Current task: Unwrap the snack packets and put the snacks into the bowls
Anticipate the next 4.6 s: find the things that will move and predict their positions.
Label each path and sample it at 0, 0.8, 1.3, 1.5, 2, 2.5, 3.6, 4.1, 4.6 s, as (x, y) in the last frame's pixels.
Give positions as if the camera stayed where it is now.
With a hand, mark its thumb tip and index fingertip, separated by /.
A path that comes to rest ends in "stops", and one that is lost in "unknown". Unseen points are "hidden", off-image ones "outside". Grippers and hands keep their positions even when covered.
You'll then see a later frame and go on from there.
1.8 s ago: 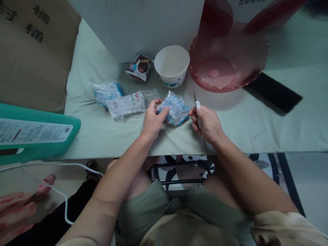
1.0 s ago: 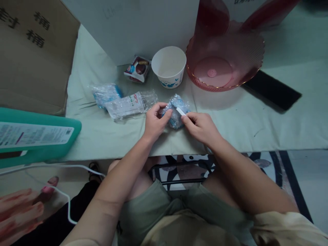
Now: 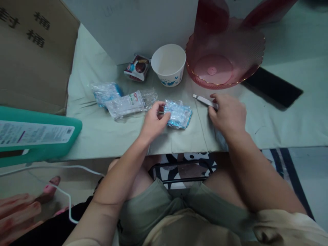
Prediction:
bunch of small blue snack packets: (178, 115) (175, 115) (179, 117) (178, 118) (176, 118) (176, 119) (170, 116) (172, 117) (173, 116)
clear plastic wrap: (177, 113) (174, 112) (181, 117) (189, 115) (188, 114) (172, 117) (162, 111) (169, 109) (170, 112)
left hand: (167, 111)/(165, 105) (154, 106)/(154, 105) (174, 121)/(175, 110) (169, 116)/(171, 113) (130, 102)/(127, 102) (148, 107)/(148, 105) (137, 99)/(136, 99) (164, 128)/(159, 121) (161, 147)/(153, 147)
right hand: (210, 107)/(208, 98) (193, 111)/(187, 105) (196, 118)/(185, 117) (208, 112)/(203, 115) (233, 101)/(218, 99) (194, 112)/(192, 114) (182, 121)/(169, 111) (190, 120)/(184, 122) (191, 115)/(193, 117)

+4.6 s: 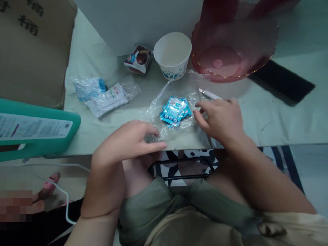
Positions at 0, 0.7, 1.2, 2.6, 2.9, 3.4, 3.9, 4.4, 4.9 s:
bunch of small blue snack packets: (176, 111) (173, 117) (175, 119) (222, 61) stops
clear plastic wrap: (173, 107) (170, 106) (165, 107) (185, 113) (177, 113) (171, 123) (179, 130) (182, 122) (183, 125)
left hand: (164, 142)/(155, 142) (154, 109)/(150, 114) (157, 99)/(156, 103) (157, 98)/(156, 103) (154, 96)/(152, 104) (161, 122)/(157, 117) (151, 142)/(154, 148) (141, 116)/(141, 122) (146, 107)/(146, 115)
right hand: (196, 110)/(197, 112) (176, 117)/(177, 101) (180, 120)/(180, 110) (253, 46)/(285, 8) (215, 73)/(209, 68) (194, 141)/(195, 143) (211, 161)/(210, 137) (228, 127)/(227, 127) (219, 120)/(223, 113)

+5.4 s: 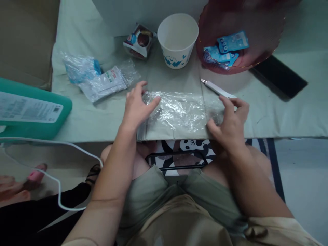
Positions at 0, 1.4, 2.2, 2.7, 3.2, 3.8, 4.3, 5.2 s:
clear plastic wrap: (182, 112) (179, 98) (182, 103) (178, 113) (174, 109) (178, 100) (180, 104) (167, 88)
left hand: (157, 100)/(147, 85) (175, 98)/(179, 97) (160, 109)/(170, 107) (157, 99)/(164, 98) (168, 98)/(159, 79) (170, 97)/(168, 96) (166, 103)/(167, 99) (162, 86)/(155, 80)
right hand: (211, 118)/(218, 96) (181, 108)/(180, 105) (189, 111)/(182, 100) (198, 108)/(185, 111) (181, 112)/(182, 98) (187, 100)/(189, 97) (193, 96)/(196, 93) (211, 81)/(206, 86)

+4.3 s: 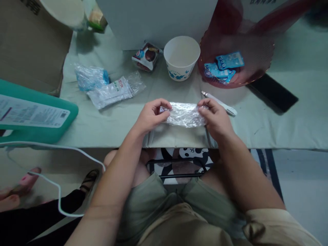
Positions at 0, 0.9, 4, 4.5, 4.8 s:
clear plastic wrap: (183, 114) (171, 99) hidden hidden hidden
left hand: (170, 113)/(171, 109) (167, 98)/(161, 92) unknown
right hand: (196, 108)/(198, 105) (212, 96)/(208, 99) unknown

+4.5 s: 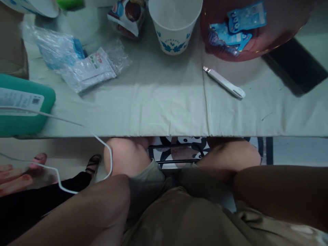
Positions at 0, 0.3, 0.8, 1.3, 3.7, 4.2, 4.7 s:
white utility knife: (224, 82) (224, 82) (220, 79) (216, 74) (174, 84) stops
bunch of brown, red and white snack packets: (127, 16) (127, 16) (134, 11) (115, 10) (177, 70) stops
clear plastic wrap: (127, 18) (127, 18) (137, 14) (121, 8) (182, 68) stops

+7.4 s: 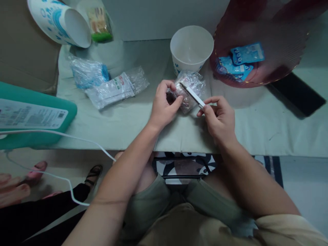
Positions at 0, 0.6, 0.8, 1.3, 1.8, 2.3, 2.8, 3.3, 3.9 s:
white utility knife: (195, 97) (228, 108) (225, 102) (236, 104) stops
bunch of brown, red and white snack packets: (188, 94) (176, 92) (174, 92) (196, 112) (194, 106) (195, 109) (194, 105) (192, 107) (190, 106)
clear plastic wrap: (190, 88) (176, 88) (174, 87) (193, 110) (200, 105) (190, 108) (190, 104) (181, 125) (181, 127)
left hand: (184, 96)/(176, 89) (172, 94)/(160, 83) (171, 92)/(158, 77) (177, 112)/(177, 110) (159, 95)/(155, 92) (168, 95)/(167, 95) (157, 106)/(162, 110) (160, 107)/(155, 115) (161, 104)/(161, 103)
right hand: (201, 106)/(201, 106) (231, 113)/(226, 111) (230, 109)/(228, 104) (209, 122)/(213, 93) (241, 106)/(240, 105) (223, 111)/(221, 105) (224, 115)/(218, 110) (211, 128)/(204, 126) (188, 118)/(188, 95)

